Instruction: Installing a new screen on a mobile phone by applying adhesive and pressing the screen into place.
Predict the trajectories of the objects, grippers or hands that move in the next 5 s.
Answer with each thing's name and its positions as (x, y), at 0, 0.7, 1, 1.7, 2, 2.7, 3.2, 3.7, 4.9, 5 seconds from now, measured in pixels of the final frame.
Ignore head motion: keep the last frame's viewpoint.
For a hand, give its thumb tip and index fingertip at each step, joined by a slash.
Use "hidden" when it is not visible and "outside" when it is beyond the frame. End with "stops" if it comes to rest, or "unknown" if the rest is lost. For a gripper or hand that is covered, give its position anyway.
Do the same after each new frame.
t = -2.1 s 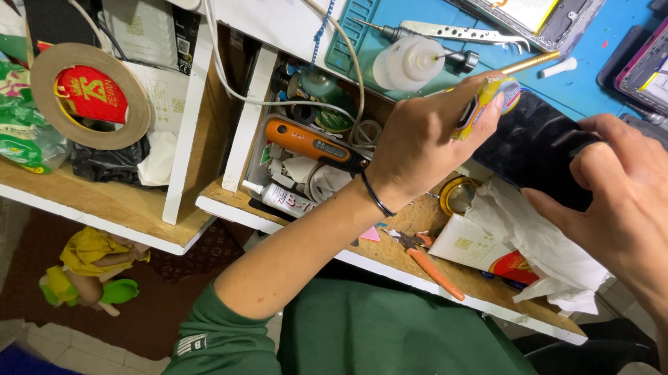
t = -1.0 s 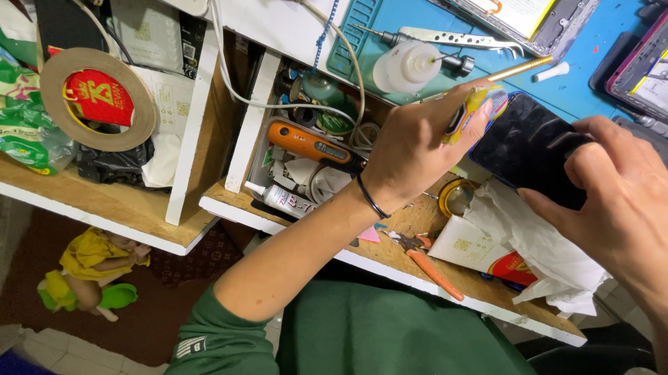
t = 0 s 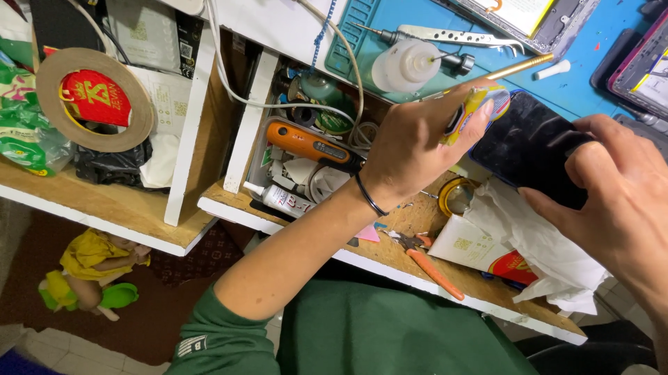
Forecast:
yellow and silver glue tube: (476, 111) (470, 113) (471, 115) (468, 115) (469, 116) (464, 123) (459, 127) (454, 133) (446, 142) (446, 143)
left hand: (482, 112)/(494, 86) (478, 114)/(479, 105) (479, 115)/(472, 121) (476, 119)/(483, 93) (475, 120)/(486, 97) (471, 127)/(475, 107) (465, 133)/(471, 111) (460, 139)/(468, 116) (455, 145)/(463, 127) (454, 145)/(463, 128)

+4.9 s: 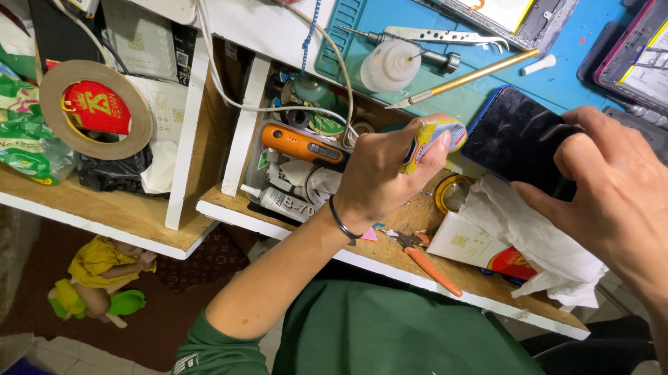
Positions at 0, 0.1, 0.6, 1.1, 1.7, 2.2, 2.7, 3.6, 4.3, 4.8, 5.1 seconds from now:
yellow and silver glue tube: (434, 141) (434, 141) (433, 143) (433, 148) (428, 160) (430, 173) (383, 169) (274, 189) (278, 183) stops
blue phone with black screen: (529, 144) (529, 144) (529, 144) (530, 142) (527, 146) (526, 147) (529, 144) (528, 142) (536, 143) (541, 138) (544, 139)
left hand: (442, 143)/(450, 125) (441, 143)/(450, 126) (441, 148)/(449, 128) (442, 155)/(446, 131) (437, 160)/(441, 140) (436, 174)/(447, 152) (408, 170)/(414, 153) (275, 188)/(280, 199) (319, 185)/(307, 144) (447, 142)/(491, 100) (447, 134)/(492, 105)
right hand: (523, 182)/(578, 174) (522, 181)/(577, 172) (522, 181)/(578, 173) (522, 183)/(577, 174) (520, 184)/(576, 171) (517, 187)/(573, 179) (522, 184)/(579, 171) (522, 182)/(579, 167) (528, 189)/(587, 171) (530, 186)/(591, 163) (535, 185)/(593, 163)

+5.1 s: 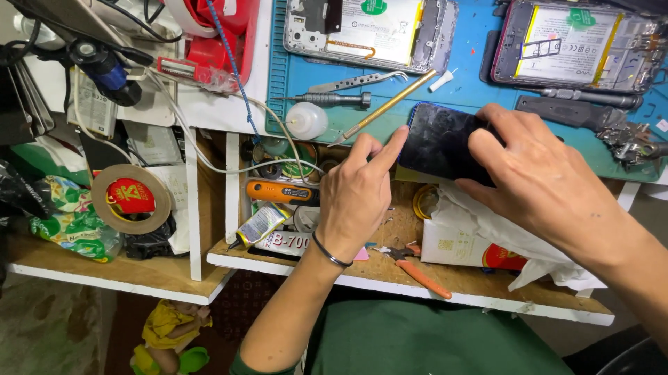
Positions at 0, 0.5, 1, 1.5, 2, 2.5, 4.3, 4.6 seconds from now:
blue phone with black screen: (455, 145) (457, 145) (457, 145) (457, 145) (458, 146) (460, 146) (447, 154) (473, 144)
left hand: (377, 160)/(403, 129) (362, 173)/(385, 158) (383, 166)/(407, 105) (385, 163)/(414, 126) (380, 167)/(403, 123) (382, 168)/(415, 133) (370, 173)/(409, 134) (374, 176)/(425, 128)

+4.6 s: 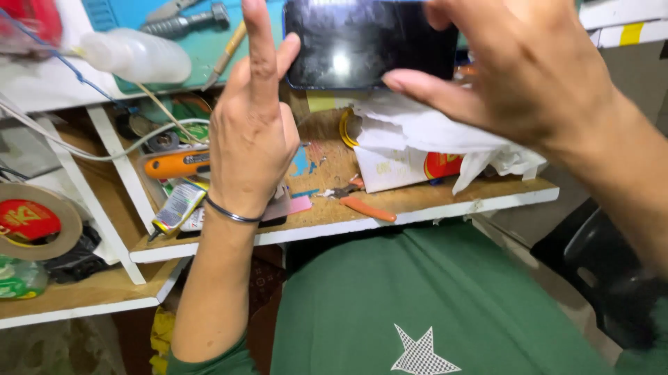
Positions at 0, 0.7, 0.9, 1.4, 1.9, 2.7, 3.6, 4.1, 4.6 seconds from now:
blue phone with black screen: (371, 44) (371, 58) (373, 59) (372, 58) (369, 56) (370, 49) stops
white tissue sheet: (438, 127) (438, 127) (438, 127) (438, 127) (438, 127) (438, 127) (466, 125) (515, 181) (490, 172)
left hand: (260, 113)/(253, 17) (276, 99)/(286, 9) (278, 101)/(284, 8) (281, 97)/(292, 6) (291, 80)/outside (206, 175)/(248, 22) (463, 156)/(449, 164) (491, 261)/(511, 244) (442, 243)/(454, 251)

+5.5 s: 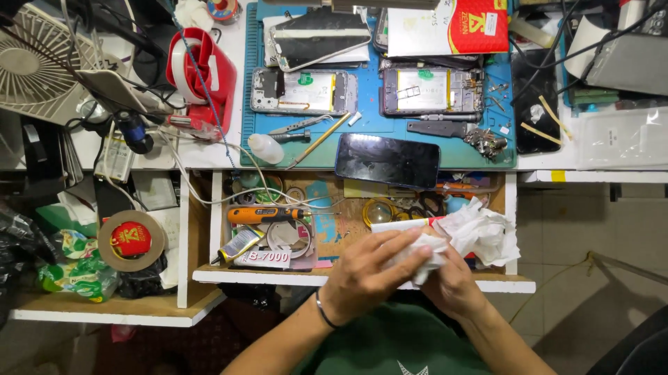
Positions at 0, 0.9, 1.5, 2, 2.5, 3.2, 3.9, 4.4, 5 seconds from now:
blue phone with black screen: (387, 160) (387, 160) (387, 160) (387, 160) (392, 165) (458, 207) (408, 238) (385, 219) (389, 220)
white tissue sheet: (428, 253) (401, 249) (420, 303) (389, 246) (375, 252) (366, 240) (367, 200) stops
left hand: (415, 274)/(425, 254) (375, 241)/(386, 236) (418, 286)/(398, 296) (358, 240)/(359, 226) (350, 251)/(349, 230) (364, 251)/(373, 237) (400, 242)/(399, 219) (381, 228)/(377, 201) (388, 228)/(385, 204)
right hand: (426, 256)/(410, 238) (412, 233)/(410, 223) (404, 279)/(420, 294) (439, 197)/(424, 238) (388, 173)/(396, 186) (461, 225)/(457, 204) (415, 249)/(420, 244) (416, 255)/(415, 207) (422, 260)/(422, 205)

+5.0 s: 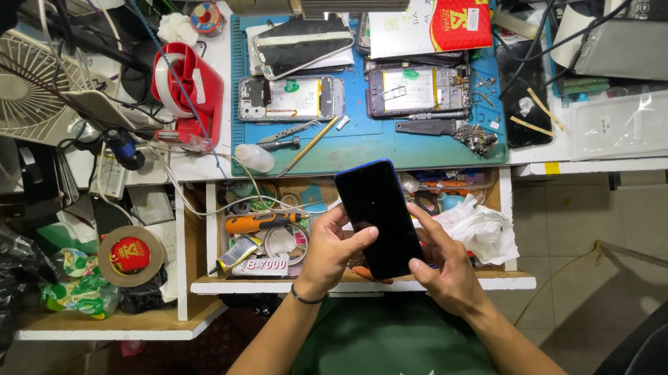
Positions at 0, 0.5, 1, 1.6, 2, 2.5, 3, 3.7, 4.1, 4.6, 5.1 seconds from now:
blue phone with black screen: (380, 220) (394, 213) (397, 212) (385, 236) (389, 243) (388, 242) (387, 242) (418, 217) (426, 207) (419, 219) (394, 249)
white tissue sheet: (342, 205) (342, 205) (342, 205) (428, 193) (438, 198) (431, 194) (432, 198) (387, 168) (392, 202) (382, 193) (449, 195)
left hand: (376, 229)/(373, 204) (391, 229)/(386, 198) (387, 232)/(388, 190) (330, 207)/(386, 187) (316, 206)/(398, 201) (319, 204)/(400, 204) (314, 210)/(402, 201) (386, 199)/(334, 146) (410, 243)/(352, 165) (374, 221)/(364, 166) (325, 182)/(411, 175)
right hand: (412, 260)/(410, 203) (446, 231)/(413, 198) (445, 225)/(413, 195) (437, 236)/(400, 216) (424, 248)/(375, 235) (423, 247)/(374, 241) (425, 246)/(375, 240) (455, 219)/(413, 212) (465, 214)/(427, 200) (460, 231)/(430, 208) (436, 250)/(383, 234)

